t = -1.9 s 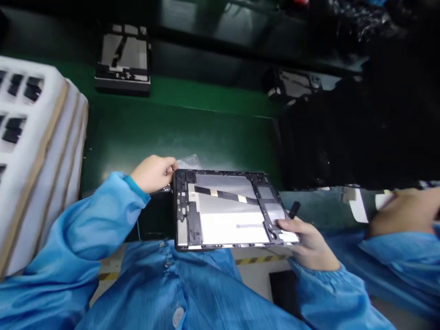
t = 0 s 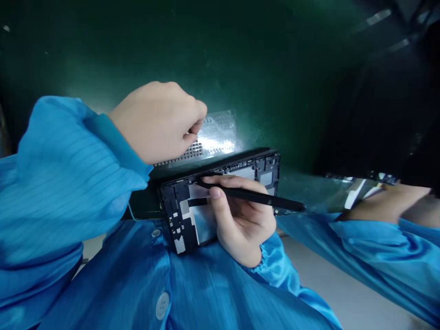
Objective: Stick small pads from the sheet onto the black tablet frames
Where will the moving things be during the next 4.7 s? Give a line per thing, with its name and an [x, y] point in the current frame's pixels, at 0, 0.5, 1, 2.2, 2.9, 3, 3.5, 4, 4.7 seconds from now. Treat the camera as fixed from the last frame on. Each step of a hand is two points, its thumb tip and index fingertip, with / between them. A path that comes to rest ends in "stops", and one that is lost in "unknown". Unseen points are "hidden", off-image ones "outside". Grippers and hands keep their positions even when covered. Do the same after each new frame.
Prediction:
black tweezers: [251, 195] [277, 148] [243, 112] [247, 122] [340, 170] [313, 179] [308, 182] [252, 119] [329, 172]
clear sheet of small pads: [199, 141] [199, 142] [192, 149] [192, 150] [199, 142] [199, 141] [199, 141] [191, 148] [197, 141]
left hand: [188, 128]/[185, 135] [186, 126]/[184, 134] [186, 127]/[187, 136] [189, 134]/[184, 134] [193, 135]/[184, 134] [196, 133]/[183, 133] [199, 131]/[180, 130] [190, 136]/[181, 132] [192, 133]/[175, 124]
right hand: [213, 190]/[223, 181] [212, 161]/[218, 149] [205, 145]/[211, 133] [205, 149]/[212, 132] [277, 162]/[295, 158] [273, 170]/[286, 166] [260, 171]/[272, 161] [215, 149]/[213, 138] [284, 161]/[297, 157]

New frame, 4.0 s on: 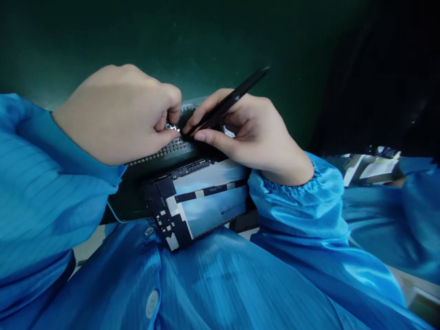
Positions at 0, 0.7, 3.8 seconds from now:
black tablet frame: [203, 199] [203, 199] [291, 75]
black tweezers: [227, 103] [315, 154] [438, 92]
clear sheet of small pads: [173, 142] [179, 134] [170, 135]
left hand: [170, 129]/[161, 125] [170, 126]/[154, 117] [180, 147]/[167, 124]
right hand: [189, 142]/[189, 129] [268, 146]/[281, 141] [358, 68]/[334, 84]

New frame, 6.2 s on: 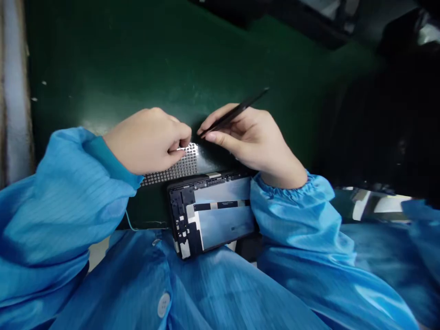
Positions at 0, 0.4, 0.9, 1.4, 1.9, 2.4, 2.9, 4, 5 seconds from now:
black tweezers: [234, 113] [228, 115] [247, 202] [250, 135] [235, 123] [256, 201] [228, 125] [300, 186] [282, 137]
clear sheet of small pads: [181, 163] [181, 164] [192, 159] [185, 165] [185, 166] [190, 161] [184, 166] [189, 160] [188, 162]
left hand: [178, 150]/[178, 150] [179, 148]/[177, 148] [183, 152]/[178, 149] [186, 153]/[178, 150] [186, 151]/[182, 150] [185, 150]/[183, 148] [186, 152]/[179, 152] [192, 150]/[183, 146] [190, 149]/[181, 150]
right hand: [198, 138]/[202, 130] [194, 139]/[197, 132] [215, 195]/[223, 191] [207, 157]/[211, 150] [202, 155]/[210, 146] [219, 192]/[229, 186] [197, 151]/[204, 141] [259, 177]/[267, 175] [236, 154]/[242, 148]

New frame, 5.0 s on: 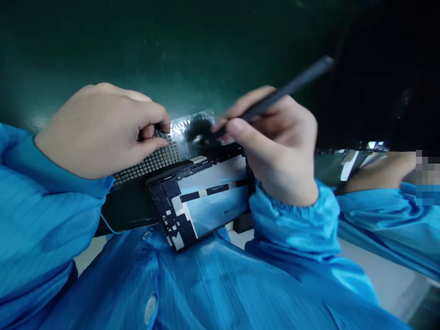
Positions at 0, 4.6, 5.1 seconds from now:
black tweezers: [272, 99] hidden [349, 131]
left hand: [162, 133]/[156, 136] [163, 133]/[156, 112] [157, 138]/[156, 126]

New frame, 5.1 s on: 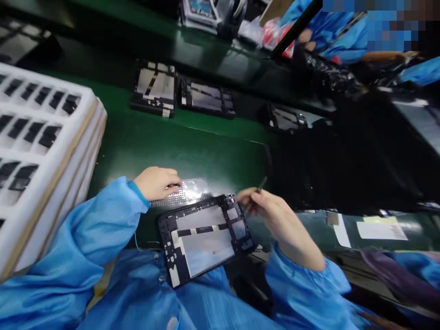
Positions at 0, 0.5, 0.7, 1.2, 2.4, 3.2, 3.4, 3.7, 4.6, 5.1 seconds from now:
black tweezers: [258, 191] [204, 180] [204, 179] [213, 211] [210, 182] [206, 182] [207, 183] [241, 191] [209, 185] [232, 184]
right hand: [247, 190]/[238, 201] [193, 189]/[191, 186] [192, 189]/[190, 187] [199, 213]/[200, 205] [195, 193]/[197, 192] [195, 194]/[194, 191] [192, 192]/[192, 190] [222, 194]/[223, 192] [194, 195]/[193, 192] [218, 190]/[217, 188]

